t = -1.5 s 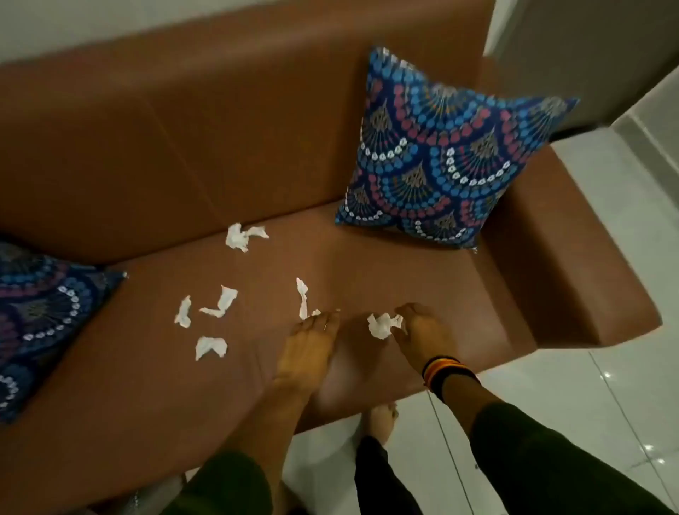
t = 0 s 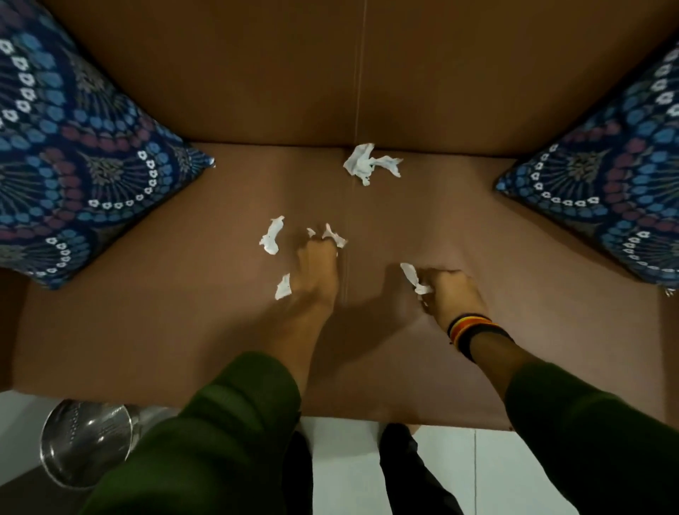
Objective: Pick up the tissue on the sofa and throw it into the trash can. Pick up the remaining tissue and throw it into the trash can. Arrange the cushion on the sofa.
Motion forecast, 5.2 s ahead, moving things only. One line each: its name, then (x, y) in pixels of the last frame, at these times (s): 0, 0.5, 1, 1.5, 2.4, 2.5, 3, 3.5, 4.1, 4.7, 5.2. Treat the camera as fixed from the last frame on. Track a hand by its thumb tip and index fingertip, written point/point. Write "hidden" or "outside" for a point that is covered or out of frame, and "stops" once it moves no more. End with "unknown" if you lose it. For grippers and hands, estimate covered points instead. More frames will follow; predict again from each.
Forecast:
crumpled white tissue: (423, 301) (194, 338) hidden hidden hidden hidden hidden hidden hidden hidden hidden
long white tissue strip: (412, 277) (144, 326) (30, 455) hidden hidden hidden hidden hidden hidden hidden hidden
white tissue piece: (331, 236) (36, 374) (13, 482) hidden hidden hidden hidden hidden hidden hidden hidden
white tissue piece: (272, 236) (272, 236) (272, 236) (272, 236) (295, 227) (315, 213) hidden hidden hidden hidden hidden
white tissue piece: (283, 287) (283, 287) (283, 287) (283, 287) (374, 224) (394, 198) (401, 233) (197, 362) hidden hidden hidden
crumpled white tissue: (360, 164) (360, 164) (360, 164) (360, 164) (360, 164) (360, 164) (344, 184) (142, 362) (72, 448) hidden hidden
small white tissue piece: (388, 165) (388, 165) (388, 165) (388, 165) (388, 165) (388, 165) (392, 205) (176, 335) (80, 432) hidden hidden
blue patterned cushion: (69, 159) (69, 159) (69, 159) (69, 159) (69, 159) (69, 159) (69, 159) (69, 159) (69, 159) (69, 159) (36, 136)
left hand: (325, 246)/(325, 242) (107, 366)/(118, 361) (66, 463)/(66, 463) (32, 449)/(38, 425) (284, 228)/(291, 220) (310, 211)/(317, 210) (333, 190)/(337, 193) (124, 380)/(130, 370) (58, 468)/(69, 456) outside outside
right hand: (423, 288)/(420, 286) (184, 331)/(189, 318) (69, 447)/(76, 437) (58, 447)/(20, 395) (384, 230)/(381, 208) (396, 199)/(403, 173) (412, 237)/(406, 230) (201, 363)/(193, 361) (87, 450)/(84, 441) (28, 325)/(50, 282) outside/(69, 58)

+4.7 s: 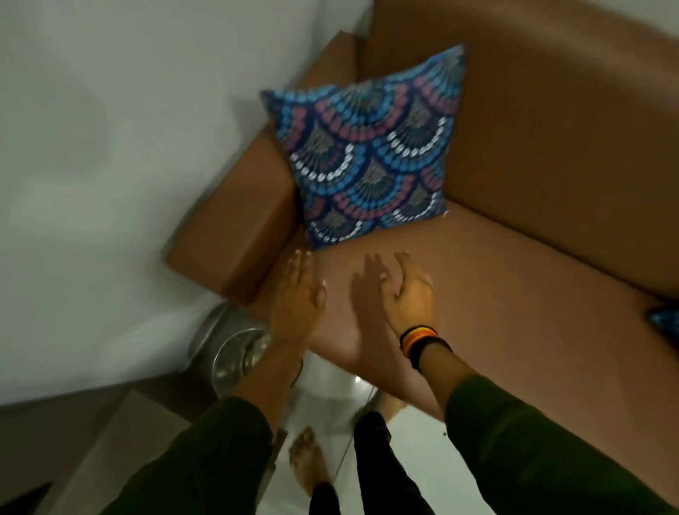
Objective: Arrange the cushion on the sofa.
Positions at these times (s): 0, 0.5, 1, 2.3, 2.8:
blue patterned cushion: (369, 154) (346, 157) (457, 178) outside outside
blue patterned cushion: (666, 322) (666, 322) (666, 322) outside outside
left hand: (322, 280)/(307, 256) (361, 166)/(317, 156) (458, 157)/(419, 135) outside outside
right hand: (385, 279)/(396, 258) (419, 135)/(444, 136) (509, 185)/(533, 188) outside outside

